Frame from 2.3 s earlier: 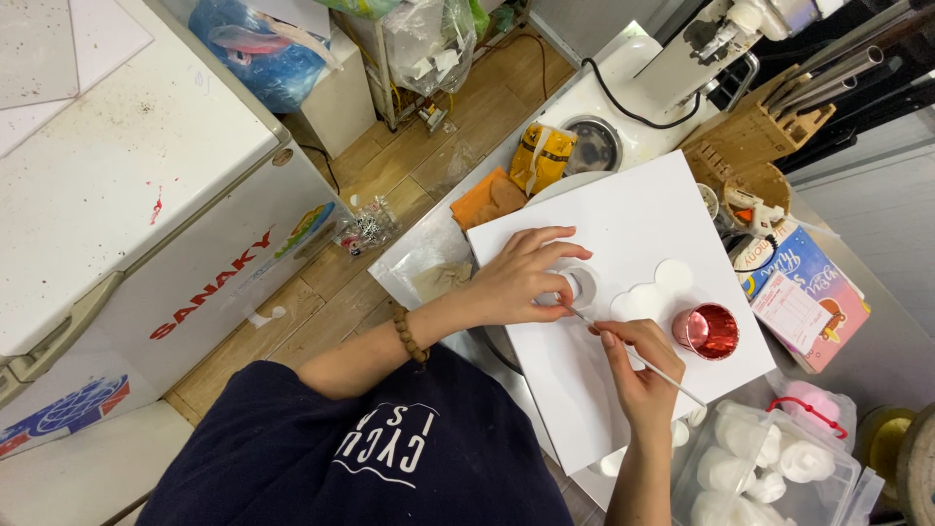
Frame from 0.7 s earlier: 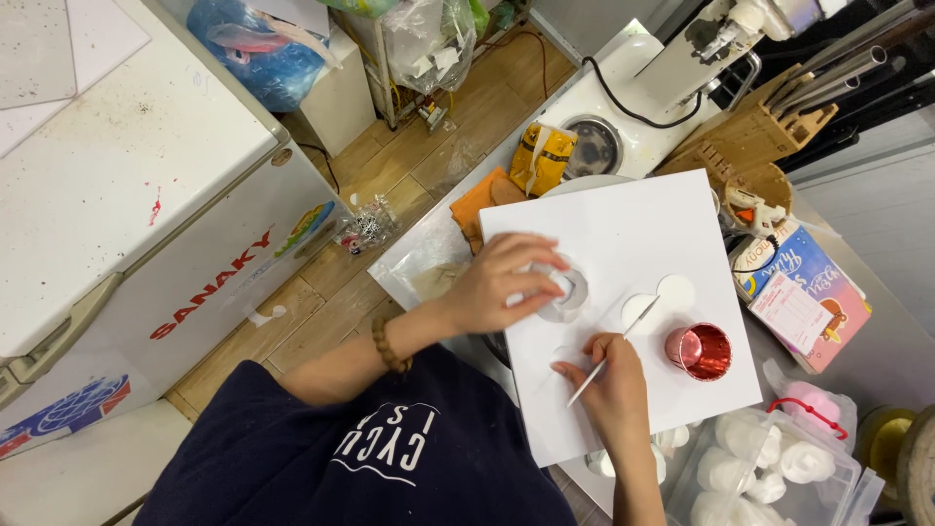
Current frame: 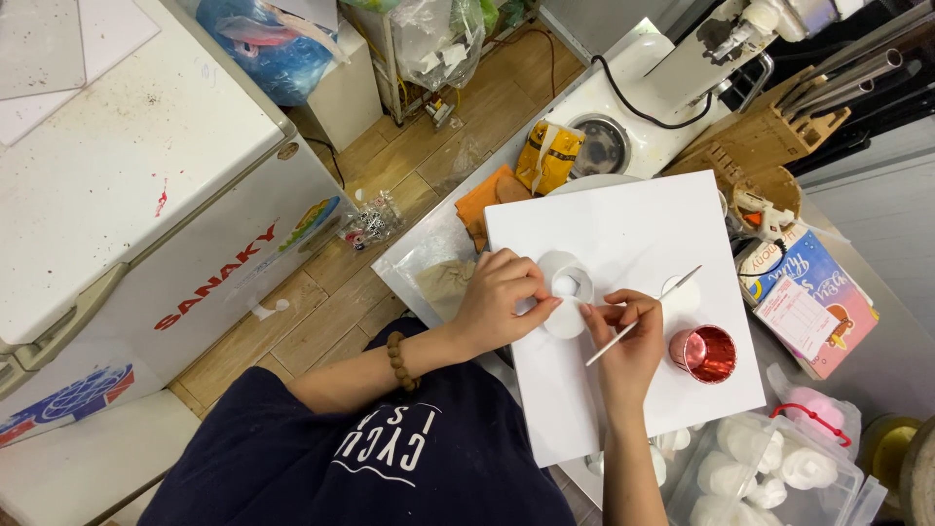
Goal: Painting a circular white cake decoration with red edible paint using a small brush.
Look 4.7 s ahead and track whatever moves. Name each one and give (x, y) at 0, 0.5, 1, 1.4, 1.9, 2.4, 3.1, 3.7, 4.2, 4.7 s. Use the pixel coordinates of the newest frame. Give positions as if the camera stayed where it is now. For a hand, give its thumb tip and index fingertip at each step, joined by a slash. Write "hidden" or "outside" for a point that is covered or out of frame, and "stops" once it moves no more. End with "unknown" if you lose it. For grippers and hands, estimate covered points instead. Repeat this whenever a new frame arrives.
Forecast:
thin white paintbrush: (643, 316) (643, 314) (638, 309) (630, 305) (615, 300) (783, 394) (764, 398) (622, 373) (680, 388) (746, 396)
left hand: (557, 304)/(539, 304) (559, 299)/(540, 301) (557, 301)/(539, 301) (566, 314)/(560, 299) (570, 306)/(560, 293) (571, 312)/(555, 303) (565, 315)/(555, 309) stops
right hand: (587, 309)/(620, 320) (589, 303)/(621, 316) (582, 300)/(611, 314) (582, 296)/(607, 315) (585, 307)/(601, 318) (782, 363)/(748, 332) (756, 367)/(731, 376) (596, 341)/(588, 328) (660, 356)/(656, 353) (750, 377)/(738, 382)

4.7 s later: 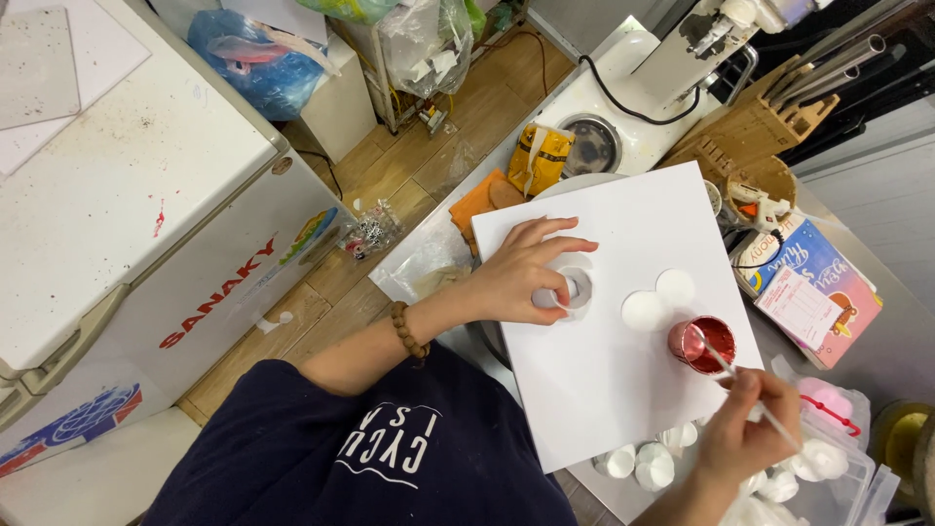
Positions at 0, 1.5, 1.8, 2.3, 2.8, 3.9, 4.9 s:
thin white paintbrush: (745, 389) (714, 346) (727, 348) (689, 334) (634, 331) (630, 322) (649, 309)
white fondant flower decoration: (568, 288) hidden hidden (578, 285) (578, 285) (578, 285) (606, 276)
white fondant disc: (643, 310) (643, 310) (643, 294) (642, 274) (570, 315) (569, 309) (589, 291)
left hand: (555, 318)/(548, 311) (596, 325)/(592, 304) (634, 312)/(645, 278) (636, 277)/(645, 257) (564, 316)/(550, 294) (565, 303)/(558, 288) (578, 273)/(592, 267)
right hand: (749, 369)/(738, 375) (680, 335)/(714, 326) (691, 336)/(722, 336) (663, 320)/(687, 314) (595, 318)/(630, 317) (593, 309)/(625, 305) (614, 293)/(645, 292)

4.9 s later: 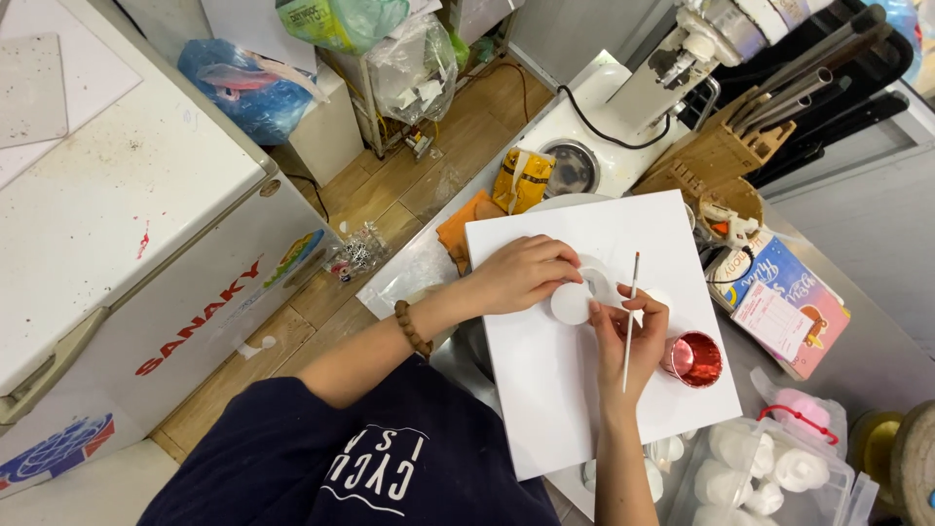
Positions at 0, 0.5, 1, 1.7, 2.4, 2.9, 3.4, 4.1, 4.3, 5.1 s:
thin white paintbrush: (630, 321) (617, 336) (633, 357) (617, 338) (619, 330) (609, 329) (620, 339) (605, 328) (608, 330) (669, 385)
white fondant disc: (571, 304) (560, 320) (568, 331) (558, 323) (562, 322) (562, 319) (564, 322) hidden hidden hidden
left hand: (561, 287)/(574, 281) (548, 304)/(561, 297) (552, 308)/(556, 302) (564, 311)/(548, 305) (565, 309)/(547, 305) (564, 323)/(557, 310) (563, 324)/(561, 314) (559, 322)/(545, 304) (556, 322)/(547, 308) (561, 319)/(552, 317)
right hand: (596, 306)/(625, 305) (583, 320)/(612, 318) (593, 337)/(631, 339) (585, 319)/(612, 320) (584, 312)/(612, 312) (580, 311)/(604, 314) (579, 326)/(594, 319) (574, 320)/(582, 320) (578, 325)/(587, 325) (658, 354)/(660, 332)

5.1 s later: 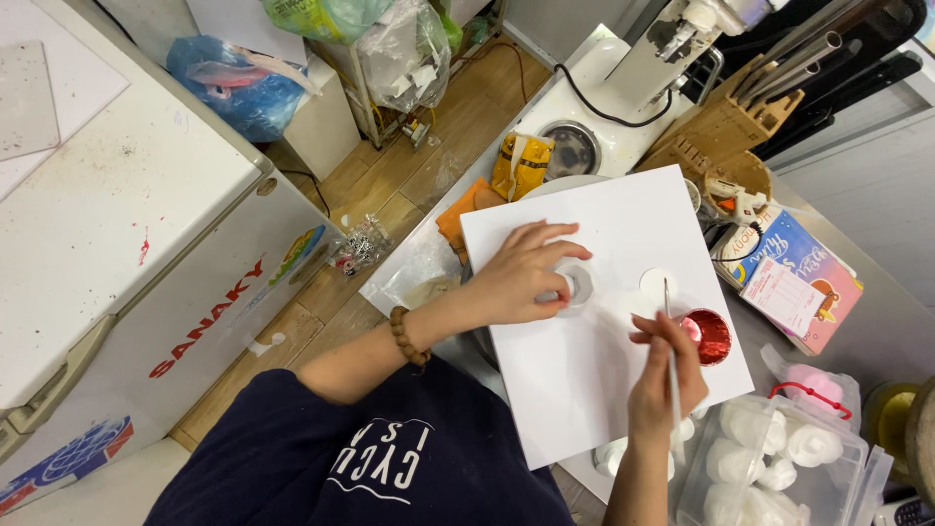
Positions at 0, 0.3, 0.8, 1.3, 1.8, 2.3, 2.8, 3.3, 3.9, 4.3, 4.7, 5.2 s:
thin white paintbrush: (672, 368) (763, 376) (749, 371) (725, 418) (626, 351) (604, 350) (601, 349) (587, 348) (641, 356) (638, 393) (631, 387) (759, 369)
white fondant disc: (619, 304) (619, 304) (619, 304) (620, 294) (573, 308) (552, 312) (551, 314) (552, 313) hidden hidden hidden hidden
left hand: (561, 306)/(551, 304) (553, 308)/(545, 306) (622, 309)/(616, 284) (632, 298)/(629, 273) (568, 298)/(562, 290) (546, 303)/(537, 288) (546, 305)/(539, 296) (552, 314)/(547, 306) (550, 323)/(547, 316) (554, 335)/(547, 320) (555, 338)/(544, 322) (550, 347)/(546, 317)
right hand: (660, 337)/(662, 315) (759, 350)/(728, 350) (733, 339)/(729, 346) (738, 371)/(738, 355) (589, 310)/(607, 321) (573, 308)/(593, 326) (570, 309)/(590, 326) (566, 322)/(574, 324) (626, 331)/(617, 310) (611, 351)/(601, 342) (603, 343)/(596, 338) (749, 345)/(739, 348)

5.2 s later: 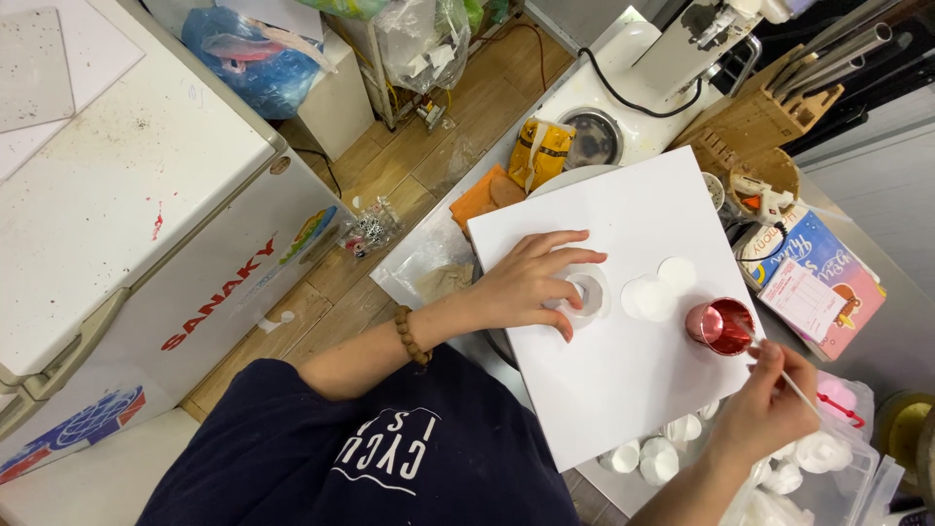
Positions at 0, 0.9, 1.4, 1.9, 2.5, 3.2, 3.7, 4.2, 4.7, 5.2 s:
thin white paintbrush: (782, 376) (629, 370) (637, 372) (759, 377) (659, 334) (668, 347) (681, 360) (666, 365) (644, 366) (630, 324)
white fondant flower decoration: (583, 294) (577, 295) (578, 295) (576, 288) (570, 281) (569, 280) (561, 278) (572, 274) stops
white fondant disc: (649, 300) (649, 300) (649, 300) (649, 300) (649, 300) (652, 307) (616, 321) (595, 332) (570, 308) (564, 304)
left hand: (566, 343)/(563, 312) (558, 338)/(549, 317) (559, 337)/(550, 317) (545, 320)/(561, 306) (560, 267)/(564, 265) (545, 289)/(549, 279) (553, 262)/(553, 253) (581, 306)/(579, 293) (566, 297)/(548, 294) (560, 289)/(538, 291)
right hand: (773, 350)/(761, 352) (607, 343)/(602, 343) (611, 343)/(606, 346) (749, 360)/(738, 355) (650, 329)/(650, 314) (648, 324)/(655, 328) (634, 330)/(664, 347) (615, 343)/(648, 357) (624, 324)/(638, 329) (589, 297)/(618, 322)

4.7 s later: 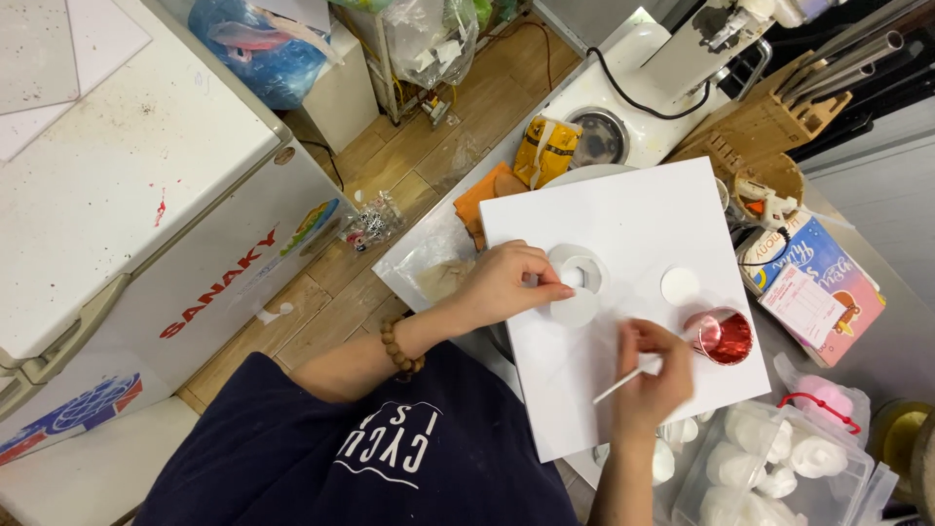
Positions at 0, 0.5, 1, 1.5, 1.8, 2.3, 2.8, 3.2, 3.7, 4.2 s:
thin white paintbrush: (646, 367) (632, 324) (632, 321) (632, 314) (623, 315) (758, 372) (744, 404) (649, 379) (648, 381) (767, 361)
left hand: (570, 296)/(552, 293) (564, 289)/(541, 290) (564, 289)/(543, 287) (570, 301)/(563, 292) (568, 317)/(566, 300) (568, 305)/(559, 297) (574, 318)/(556, 305) (573, 320)/(556, 305) (574, 321)/(559, 306) (574, 340)/(564, 300)
right hand: (627, 325)/(641, 330) (593, 297)/(621, 322) (594, 297)/(619, 320) (584, 303)/(611, 313) (593, 313)/(603, 319) (773, 368)/(769, 321) (752, 369)/(731, 361) (634, 347)/(614, 332) (635, 346)/(617, 334) (750, 340)/(748, 341)

